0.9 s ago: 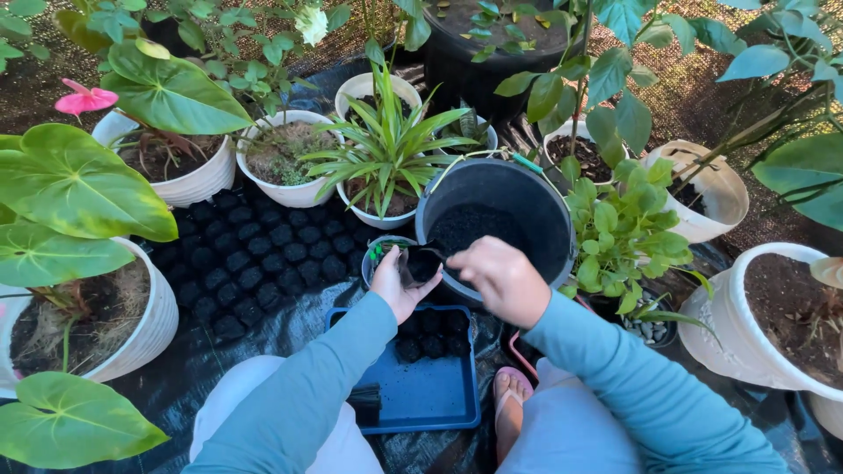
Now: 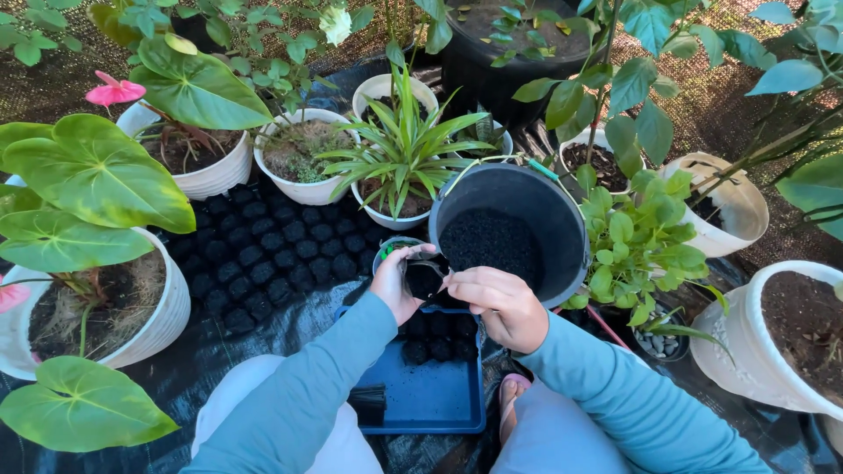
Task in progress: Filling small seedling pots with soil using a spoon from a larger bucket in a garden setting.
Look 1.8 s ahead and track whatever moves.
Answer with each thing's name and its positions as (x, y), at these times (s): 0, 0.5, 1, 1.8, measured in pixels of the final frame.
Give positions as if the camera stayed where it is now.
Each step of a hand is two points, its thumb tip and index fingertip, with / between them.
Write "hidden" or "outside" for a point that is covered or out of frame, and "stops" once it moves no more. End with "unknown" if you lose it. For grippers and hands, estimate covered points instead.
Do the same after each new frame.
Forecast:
metal spoon: (444, 282) (437, 278) (452, 248) (484, 262)
left hand: (409, 243)/(434, 243) (402, 240)/(431, 242) (398, 243)/(417, 245) (398, 238)/(405, 250)
right hand: (470, 309)/(445, 287) (458, 321)/(437, 295) (510, 236)/(486, 241) (488, 254)/(484, 254)

